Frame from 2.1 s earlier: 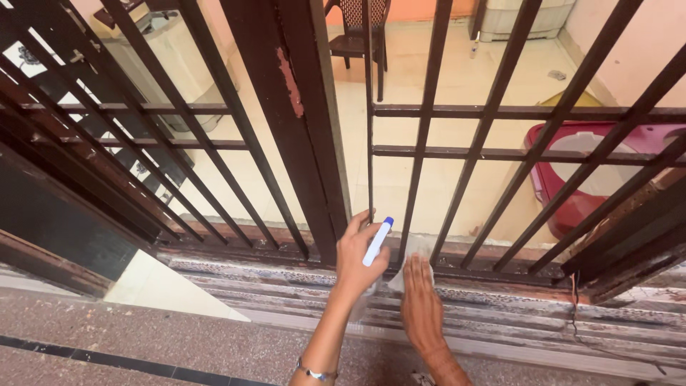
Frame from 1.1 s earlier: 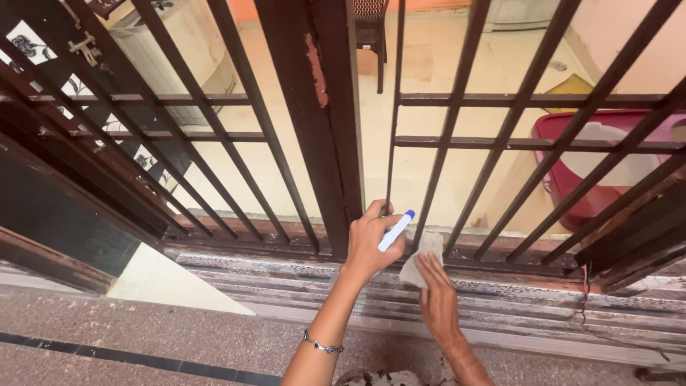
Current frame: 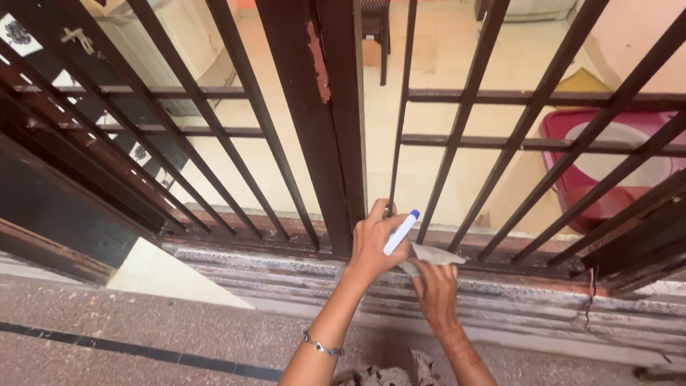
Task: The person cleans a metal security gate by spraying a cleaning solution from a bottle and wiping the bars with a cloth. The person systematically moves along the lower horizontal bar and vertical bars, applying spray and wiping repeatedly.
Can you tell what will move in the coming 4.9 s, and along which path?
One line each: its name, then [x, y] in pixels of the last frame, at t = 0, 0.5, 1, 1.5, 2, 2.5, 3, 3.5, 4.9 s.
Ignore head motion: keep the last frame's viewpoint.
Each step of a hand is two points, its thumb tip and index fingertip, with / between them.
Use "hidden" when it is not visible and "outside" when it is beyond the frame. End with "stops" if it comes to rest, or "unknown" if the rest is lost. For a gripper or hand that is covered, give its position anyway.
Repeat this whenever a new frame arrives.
clear spray bottle with white and blue trigger: [390, 249] [391, 251] [394, 247] [394, 247] [397, 247] [396, 247] [398, 249] [388, 313] [451, 323]
small whitish wiping cloth: [432, 257] [422, 261] [411, 257] [411, 255] [410, 246] [410, 246] [430, 268] [399, 252] [411, 254]
left hand: [400, 233]/[410, 215] [404, 234]/[411, 214] [405, 231]/[413, 212] [404, 230]/[412, 212] [407, 229]/[415, 213] [407, 232]/[414, 213] [407, 232]/[416, 214] [397, 303]/[396, 279] [457, 296]/[416, 253]
right hand: [415, 277]/[412, 261] [407, 279]/[400, 259] [398, 277]/[396, 262] [398, 267]/[394, 249] [393, 262]/[394, 251] [397, 258]/[395, 253] [430, 284]/[423, 268] [404, 273]/[397, 247] [438, 302]/[458, 269]

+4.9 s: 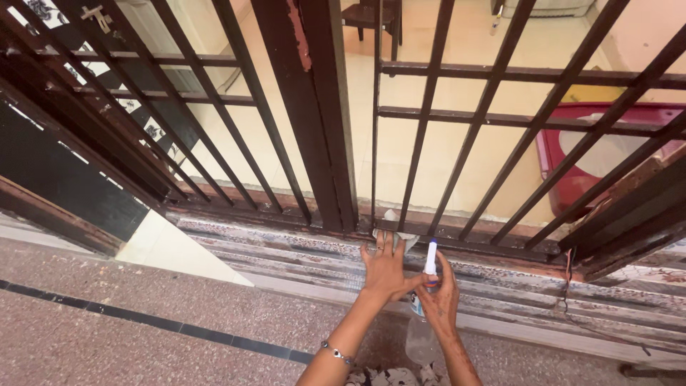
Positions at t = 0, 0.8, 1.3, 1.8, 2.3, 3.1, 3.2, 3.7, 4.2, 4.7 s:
clear spray bottle with white and blue trigger: [426, 302] [434, 296] [448, 298] [482, 311] [534, 325] [557, 282] [564, 275] [538, 270] [537, 268] [514, 310]
small whitish wiping cloth: [392, 235] [394, 236] [393, 231] [448, 239] [511, 242] [472, 244] [444, 245] [390, 240] [389, 237] [392, 235]
left hand: [432, 276]/[398, 235] [430, 257]/[397, 232] [425, 247]/[393, 228] [490, 267]/[457, 236] [529, 290]/[529, 255] [501, 268]/[469, 242] [480, 256]/[446, 236] [426, 261]/[390, 232] [428, 267]/[397, 230] [422, 260]/[399, 225]
right hand: [415, 282]/[437, 252] [432, 273]/[453, 243] [446, 281]/[467, 249] [477, 289]/[502, 260] [531, 303]/[548, 273] [564, 259]/[608, 231] [571, 253]/[607, 222] [540, 243]/[562, 221] [538, 242]/[558, 219] [511, 290]/[519, 277]

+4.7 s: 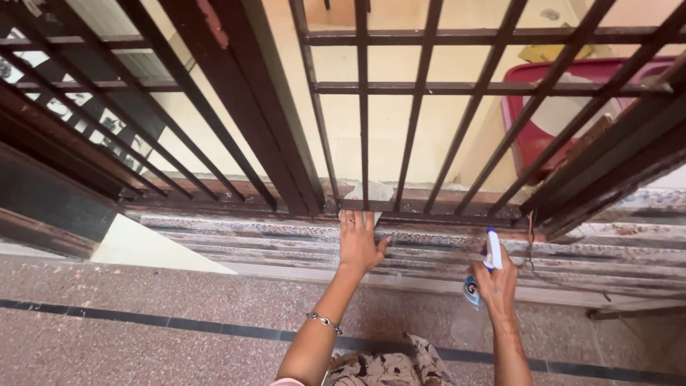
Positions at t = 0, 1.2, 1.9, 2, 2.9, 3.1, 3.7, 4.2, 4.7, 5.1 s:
clear spray bottle with white and blue trigger: [480, 280] [470, 290] [499, 280] [493, 270] [509, 241] [516, 239] [518, 242] [516, 237] [509, 236] [507, 236]
small whitish wiping cloth: [360, 218] [433, 218] [471, 220] [461, 220] [357, 215] [362, 214] hidden hidden [424, 226] [354, 223]
left hand: [391, 240]/[367, 207] [466, 232]/[446, 220] [503, 251]/[490, 226] [490, 246]/[475, 220] [398, 223]/[364, 211] [406, 226]/[372, 210] [498, 257]/[490, 215] [503, 266]/[485, 233] [448, 256]/[432, 224] [388, 231]/[362, 214]
right hand: [477, 261]/[484, 248] [469, 262]/[480, 246] [499, 250]/[510, 233] [496, 242]/[510, 222] [498, 207]/[499, 183] [503, 204]/[502, 183] [498, 212]/[491, 191] [495, 206]/[490, 189] [501, 204]/[496, 188] [502, 206]/[497, 189]

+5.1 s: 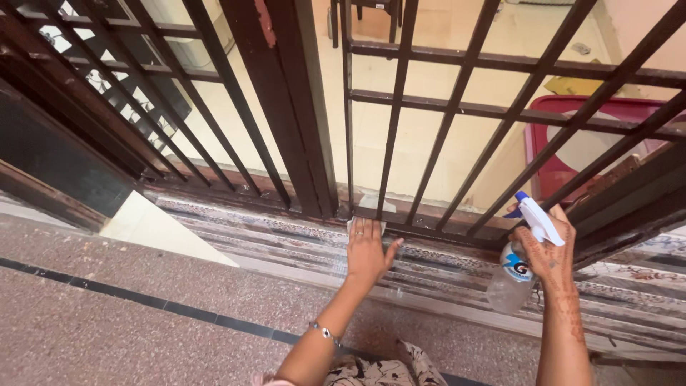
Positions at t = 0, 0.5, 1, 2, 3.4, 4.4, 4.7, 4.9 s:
small whitish wiping cloth: [366, 228] [390, 226] [474, 222] hidden [378, 205] [457, 219] stops
left hand: [399, 240]/[374, 220] [433, 240]/[403, 224] [503, 263]/[495, 245] [505, 275]/[500, 258] [418, 227]/[388, 198] [487, 273]/[476, 232] [499, 268]/[497, 251] [500, 273]/[497, 257]

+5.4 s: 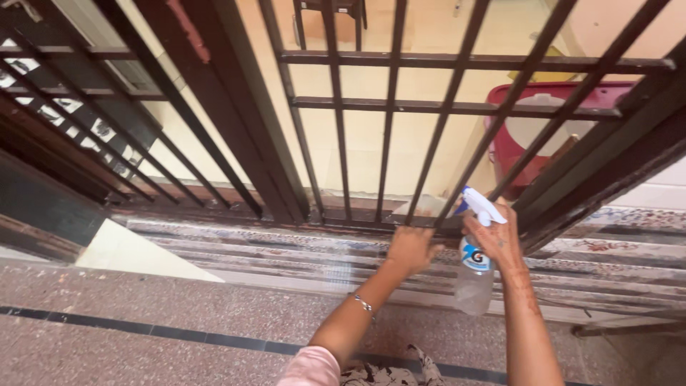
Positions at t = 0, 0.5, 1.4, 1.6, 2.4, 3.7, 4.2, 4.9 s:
clear spray bottle with white and blue trigger: [476, 253] [475, 259] [355, 258] [346, 257] [302, 234] [319, 227] [315, 225] [307, 228]
small whitish wiping cloth: [418, 216] [341, 230] [300, 225] [304, 225] [308, 218] [305, 229] [165, 141] [261, 131]
left hand: [439, 248]/[427, 235] [345, 239]/[351, 224] [309, 250]/[309, 224] [313, 250]/[309, 224] [307, 242]/[313, 210] [309, 245]/[316, 225] [160, 166]/[153, 132] [257, 160]/[266, 136]
right hand: [466, 217]/[470, 215] [469, 219]/[474, 217] [357, 234]/[352, 212] [347, 234]/[345, 212] [305, 206]/[309, 183] [313, 196]/[317, 176] [316, 192]/[327, 191] [308, 192]/[320, 174]

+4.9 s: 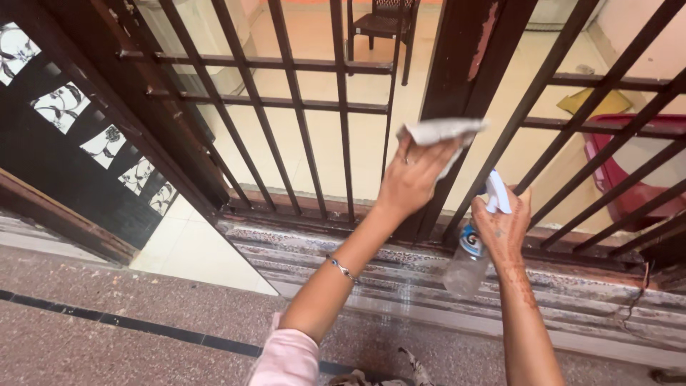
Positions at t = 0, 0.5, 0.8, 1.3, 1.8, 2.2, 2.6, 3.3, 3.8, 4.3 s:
clear spray bottle with white and blue trigger: [475, 238] [444, 263] [436, 273] [435, 291] [452, 268] [482, 229] [490, 219] [476, 211] [484, 219] [487, 221]
small whitish wiping cloth: [442, 137] [397, 263] [377, 229] [450, 96] [418, 221] [473, 118] [442, 185] [424, 184] [445, 187] [403, 248]
left hand: [427, 167]/[453, 142] [391, 258]/[385, 236] [371, 233]/[366, 211] [465, 129]/[466, 91] [407, 238]/[436, 230] [459, 149]/[498, 123] [446, 195]/[470, 178] [411, 193]/[443, 181] [443, 198]/[469, 179] [393, 261]/[418, 250]
right hand: [479, 200]/[490, 182] [452, 234]/[451, 211] [441, 234]/[446, 232] [436, 263]/[446, 248] [456, 240]/[464, 227] [492, 196]/[523, 166] [486, 198]/[489, 156] [480, 190]/[474, 159] [486, 201]/[486, 165] [491, 200]/[486, 163]

